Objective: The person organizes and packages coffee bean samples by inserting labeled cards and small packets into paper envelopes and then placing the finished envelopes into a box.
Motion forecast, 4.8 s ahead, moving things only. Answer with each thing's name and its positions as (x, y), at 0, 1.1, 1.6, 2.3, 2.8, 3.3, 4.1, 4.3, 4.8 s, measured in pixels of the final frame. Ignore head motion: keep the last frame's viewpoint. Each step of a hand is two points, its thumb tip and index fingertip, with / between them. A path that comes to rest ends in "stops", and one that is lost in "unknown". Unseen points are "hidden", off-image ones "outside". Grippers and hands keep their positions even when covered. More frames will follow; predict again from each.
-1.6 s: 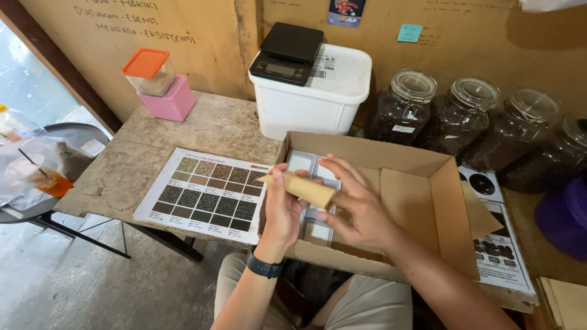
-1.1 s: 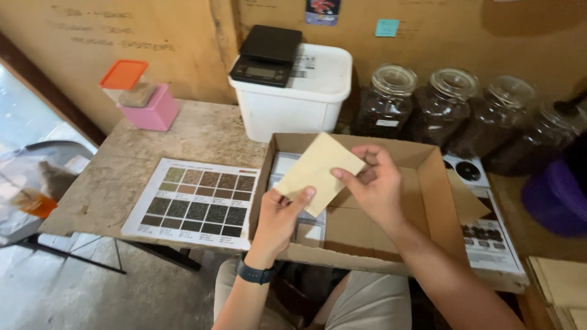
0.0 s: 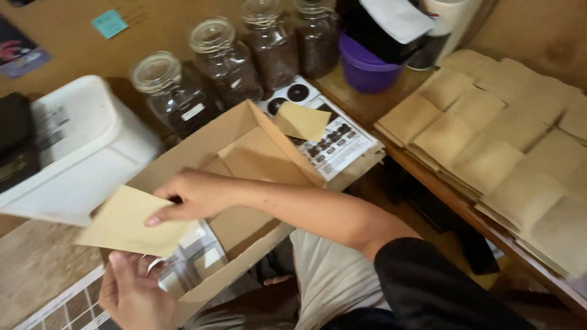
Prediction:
tan paper envelope: (136, 223) (586, 232) (579, 229) (573, 236) (573, 236) (573, 236) hidden hidden hidden
tan paper envelope: (302, 121) (302, 121) (302, 121) (302, 121) (303, 118) (314, 93) (194, 239) (185, 235) (178, 233)
right hand: (152, 224)/(164, 223) outside outside (357, 158)/(357, 145) (317, 122)/(324, 132) (339, 111)/(335, 108) (214, 212)/(197, 198) (202, 228)/(194, 210) (203, 235)/(189, 228)

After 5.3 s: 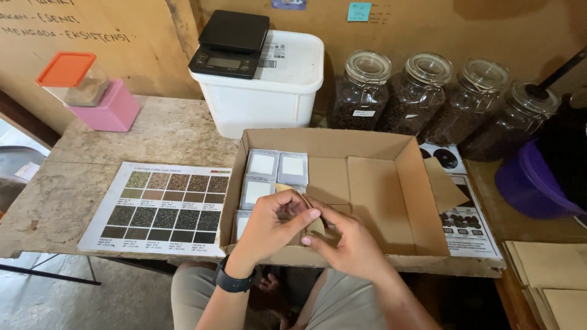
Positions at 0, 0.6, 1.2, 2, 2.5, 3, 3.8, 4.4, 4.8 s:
tan paper envelope: (303, 209) (302, 211) (294, 210) (271, 192) (262, 203) (270, 201) (245, 193) stops
small white square packet: (293, 166) (293, 166) (293, 166) (293, 166) (293, 166) (293, 166) (293, 166) (289, 166) (311, 141)
left hand: (317, 211)/(303, 220) (315, 215)/(314, 220) (300, 221)/(300, 227) (245, 189)/(258, 164) (245, 193)/(250, 159) (254, 193)/(250, 161) (209, 182)/(222, 172) (204, 183)/(223, 174) (204, 183)/(223, 174)
right hand: (302, 238)/(302, 196) (314, 231)/(305, 198) (327, 226)/(317, 229) (309, 224)/(301, 232) (279, 238)/(278, 228) (269, 234)/(276, 217) (293, 188)/(290, 179) (290, 182)/(288, 175) (322, 124)/(318, 131)

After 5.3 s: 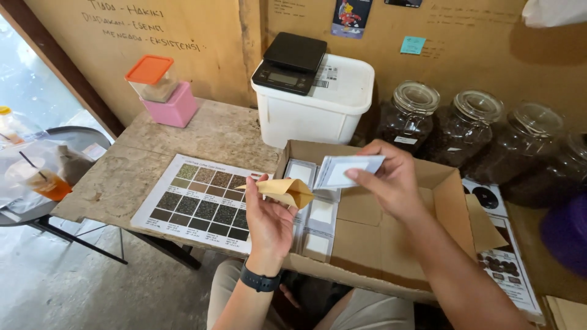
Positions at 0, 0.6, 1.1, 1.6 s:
small white square packet: (347, 171) (333, 195) (331, 194) (316, 198)
right hand: (344, 175)/(353, 160) (323, 196)/(327, 197) (321, 195)/(321, 186) (319, 196)/(317, 195)

